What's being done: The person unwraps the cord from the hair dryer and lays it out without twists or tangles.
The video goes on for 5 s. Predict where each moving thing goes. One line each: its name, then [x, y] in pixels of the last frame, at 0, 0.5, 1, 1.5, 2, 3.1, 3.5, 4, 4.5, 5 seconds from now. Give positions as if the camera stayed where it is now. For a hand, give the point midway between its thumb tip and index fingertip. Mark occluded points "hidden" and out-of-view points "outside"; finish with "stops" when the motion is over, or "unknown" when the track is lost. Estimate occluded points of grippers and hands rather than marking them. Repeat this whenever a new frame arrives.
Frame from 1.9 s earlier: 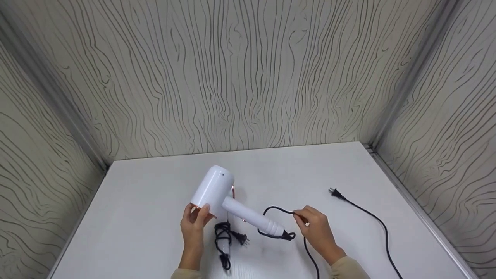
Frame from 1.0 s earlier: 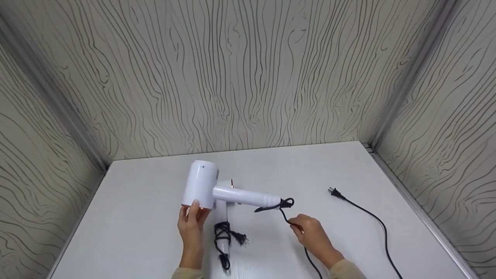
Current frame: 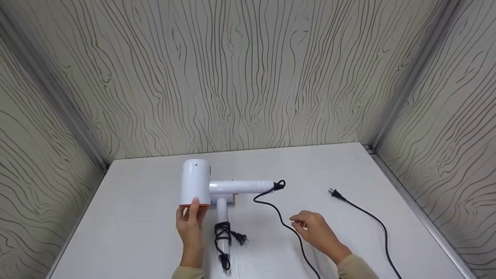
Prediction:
white hair dryer with black cord: [215, 188] [222, 189] [221, 186] [228, 193] [233, 196] [257, 205] [266, 208] [272, 208] [273, 208] [276, 208]
left hand: [199, 205] [205, 207] [205, 204] [208, 198] [214, 196] [245, 195] [256, 195] [263, 194] [265, 194] [267, 195]
right hand: [297, 229] [287, 223] [294, 222] [313, 211] [325, 207] [325, 211] [318, 215] [315, 218] [314, 220] [314, 223]

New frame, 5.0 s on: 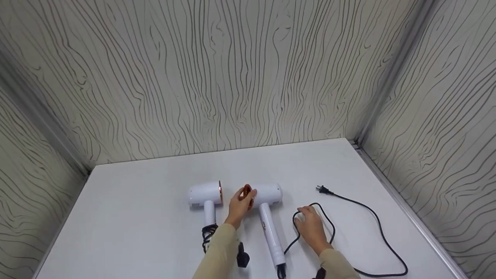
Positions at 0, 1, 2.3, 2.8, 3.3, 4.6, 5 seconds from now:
left hand: [255, 195] [256, 199] [259, 215] [277, 255] [276, 260] [280, 264] [280, 264]
right hand: [303, 221] [298, 227] [299, 248] [297, 250] [299, 249] [309, 241] [345, 242]

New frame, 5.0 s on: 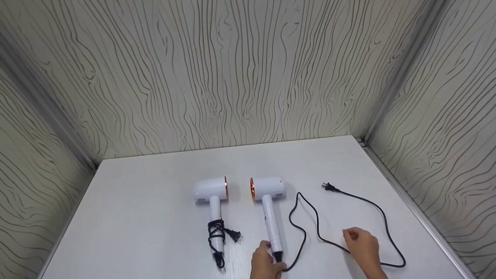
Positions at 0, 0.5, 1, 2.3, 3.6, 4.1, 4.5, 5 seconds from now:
left hand: [285, 260] [285, 261] [282, 259] [280, 257] [268, 249] [223, 235] [217, 238] [218, 239]
right hand: [351, 239] [408, 260] [406, 268] [335, 233] [336, 237] [334, 230] [331, 229] [340, 227]

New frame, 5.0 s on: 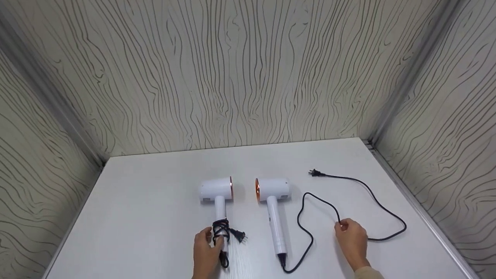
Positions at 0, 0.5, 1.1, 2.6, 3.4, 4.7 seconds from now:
left hand: [222, 239] [225, 237] [228, 235] [220, 237] [222, 236] [214, 234]
right hand: [345, 231] [345, 227] [324, 226] [241, 241] [231, 248] [240, 243]

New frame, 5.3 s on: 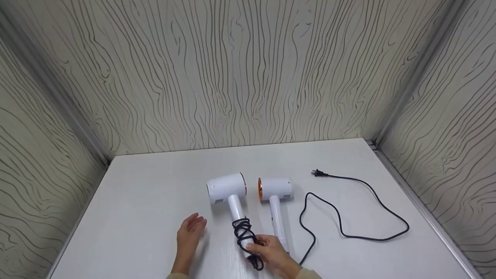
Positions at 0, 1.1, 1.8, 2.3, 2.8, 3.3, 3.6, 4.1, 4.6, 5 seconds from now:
white hair dryer with black cord: [234, 201] [226, 217] [224, 222] [223, 222] [224, 225] [224, 220] [221, 215] [215, 207] [212, 207] [214, 212]
left hand: [207, 222] [202, 214] [204, 220] [201, 219] [207, 224] [207, 222] [202, 219] [196, 217] [192, 221] [194, 222]
right hand: [252, 248] [256, 260] [261, 258] [264, 251] [271, 237] [274, 231] [273, 235] [260, 252] [253, 261] [254, 253]

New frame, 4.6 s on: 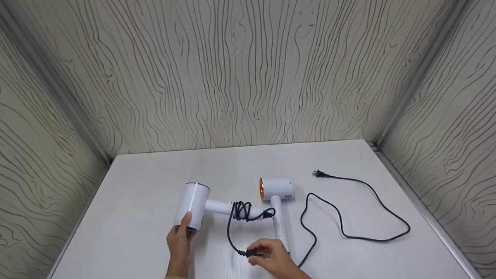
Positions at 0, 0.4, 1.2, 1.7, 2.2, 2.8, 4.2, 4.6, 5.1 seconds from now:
white hair dryer with black cord: [213, 206] [215, 211] [221, 219] [225, 230] [217, 220] [207, 201] [192, 183] stops
left hand: [193, 220] [195, 221] [201, 219] [206, 226] [197, 221] [187, 209] [171, 198] stops
right hand: [253, 261] [255, 252] [283, 210] [296, 202] [301, 204] [295, 219] [265, 245] [264, 245] [260, 244]

